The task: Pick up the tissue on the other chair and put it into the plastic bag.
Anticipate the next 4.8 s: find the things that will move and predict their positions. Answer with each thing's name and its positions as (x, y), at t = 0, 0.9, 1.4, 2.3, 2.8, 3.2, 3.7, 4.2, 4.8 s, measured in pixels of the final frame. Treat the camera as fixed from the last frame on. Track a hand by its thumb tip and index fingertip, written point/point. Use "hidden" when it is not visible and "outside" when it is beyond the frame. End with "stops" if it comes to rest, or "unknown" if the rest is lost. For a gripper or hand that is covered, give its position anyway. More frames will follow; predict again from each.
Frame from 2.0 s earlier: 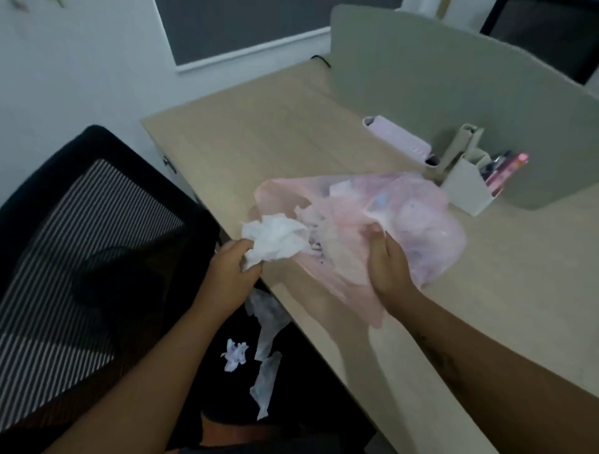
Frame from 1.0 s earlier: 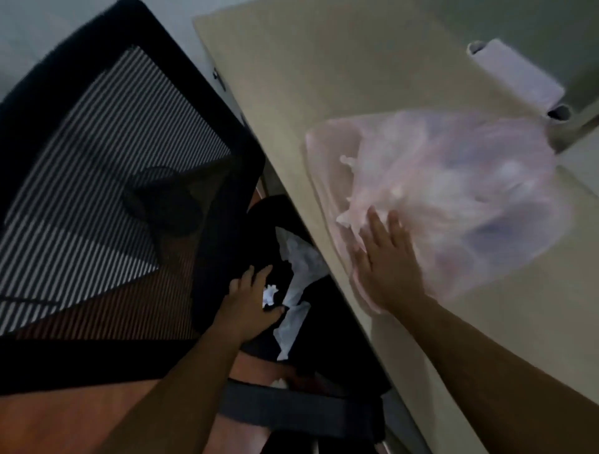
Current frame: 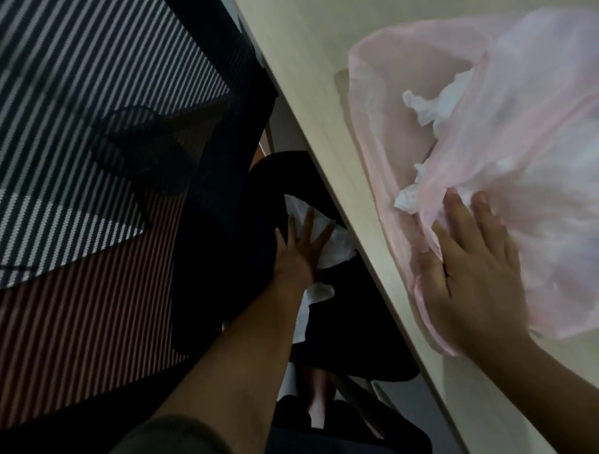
pink plastic bag: (496, 168) (525, 176) outside outside outside outside outside outside outside
bunch of white tissue scraps: (316, 257) (307, 273) (429, 180) (458, 240) stops
black mesh office chair: (168, 234) (168, 234) (168, 234) (168, 234) (168, 234) (152, 204) (172, 209) (250, 193) (245, 191)
left hand: (330, 276)/(330, 222) (304, 276)/(301, 259) (426, 203)/(415, 186) (574, 114)/outside outside outside outside (5, 143)/(22, 151) (571, 65)/outside
right hand: (430, 247)/(431, 212) (436, 250)/(436, 213) outside/(587, 219) unknown

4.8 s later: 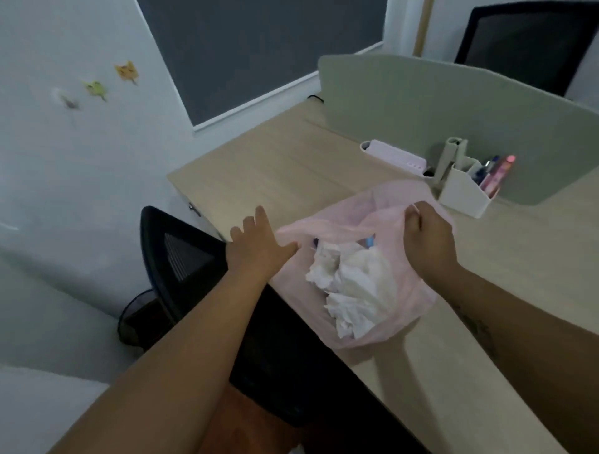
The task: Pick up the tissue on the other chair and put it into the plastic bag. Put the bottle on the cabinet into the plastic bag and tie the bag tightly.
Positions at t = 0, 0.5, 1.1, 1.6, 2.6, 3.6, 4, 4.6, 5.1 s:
pink plastic bag: (360, 267) (358, 239) outside outside outside outside outside outside outside
left hand: (302, 240)/(257, 204) (276, 171)/(282, 174) outside unknown
right hand: (415, 208)/(408, 225) (449, 191)/(439, 193) outside outside outside outside outside outside outside

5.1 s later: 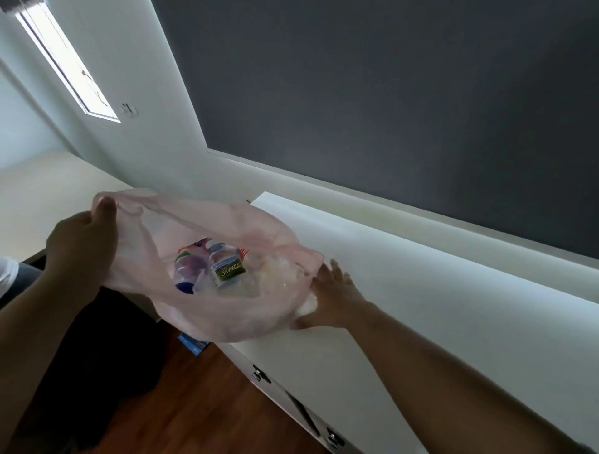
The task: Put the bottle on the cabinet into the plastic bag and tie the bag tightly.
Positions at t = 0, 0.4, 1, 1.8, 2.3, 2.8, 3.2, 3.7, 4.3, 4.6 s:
pink plastic bag: (211, 267) (239, 273) (200, 268) (294, 192) (383, 257) (402, 237) (382, 244) (366, 250) (400, 271) (399, 263)
small white tissue wad: (308, 303) (388, 297) (201, 267) hidden hidden hidden hidden hidden hidden hidden
left hand: (101, 194)/(111, 221) (165, 181)/(179, 219) (142, 165)/(162, 205) (97, 56)/(103, 64) (338, 218)/(321, 172) (299, 140)/(310, 144) (315, 131)/(335, 145) (325, 155)/(343, 164) (351, 180)/(368, 181) (356, 161)/(377, 181)
right hand: (294, 324)/(301, 265) (389, 300)/(387, 296) (186, 288)/(194, 231) (468, 94)/(457, 88) (578, 140)/(533, 139) outside outside/(587, 183) (462, 226)/(511, 201) (501, 219)/(468, 229) (542, 191)/(505, 221)

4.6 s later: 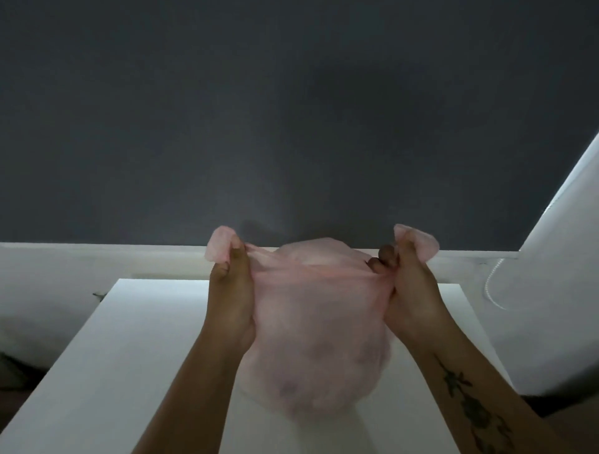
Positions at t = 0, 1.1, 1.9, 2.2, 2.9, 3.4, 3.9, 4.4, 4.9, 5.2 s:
pink plastic bag: (316, 332) (334, 333) (325, 348) (320, 349) (328, 350) (321, 345) (323, 350) (328, 352) (324, 348) (325, 353)
left hand: (234, 234)/(262, 245) (275, 234)/(300, 242) (278, 249)/(300, 266) (283, 248)/(310, 256) (291, 241)/(304, 246) (315, 246)/(325, 254) (329, 247)/(325, 262) (309, 239)/(320, 259) (317, 250)/(332, 247) (323, 254)/(329, 251)
right hand: (402, 226)/(386, 259) (398, 225)/(394, 258) (377, 256)/(367, 267) (370, 251)/(353, 276) (374, 246)/(362, 271) (351, 247)/(344, 239) (337, 250)/(326, 253) (354, 250)/(346, 253) (369, 250)/(361, 254) (363, 250)/(357, 245)

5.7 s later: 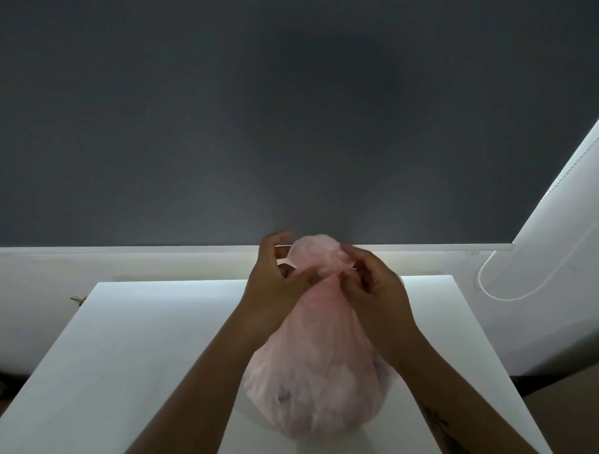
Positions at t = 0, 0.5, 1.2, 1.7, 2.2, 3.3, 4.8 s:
left hand: (329, 263)/(299, 235) (266, 232)/(281, 248) (278, 234)/(305, 238) (280, 228)/(311, 257) (320, 247)/(320, 255) (302, 237)/(301, 254) (305, 251)/(317, 259)
right hand: (343, 269)/(340, 247) (370, 252)/(365, 247) (357, 240)/(337, 245) (345, 234)/(328, 230) (324, 243)/(313, 245) (320, 283)/(325, 292) (341, 282)/(345, 277)

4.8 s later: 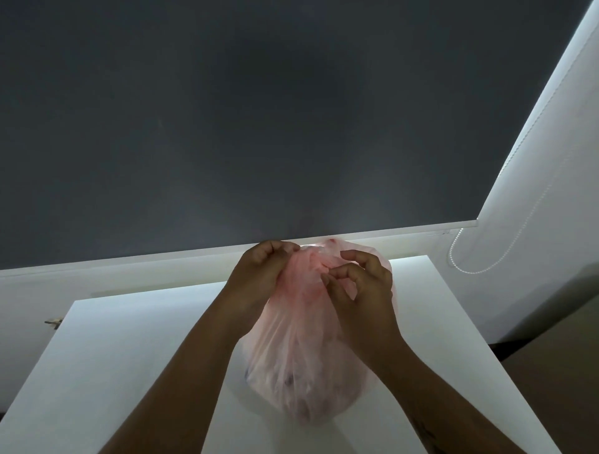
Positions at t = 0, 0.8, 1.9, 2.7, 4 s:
pink plastic bag: (311, 337) (319, 316) (309, 322) outside (483, 400)
left hand: (289, 243)/(301, 250) (252, 251)/(259, 255) (272, 282)/(253, 273) outside (451, 375)/(453, 382)
right hand: (326, 270)/(330, 265) (388, 297)/(393, 303) (289, 288)/(306, 283) outside (490, 395)/(481, 394)

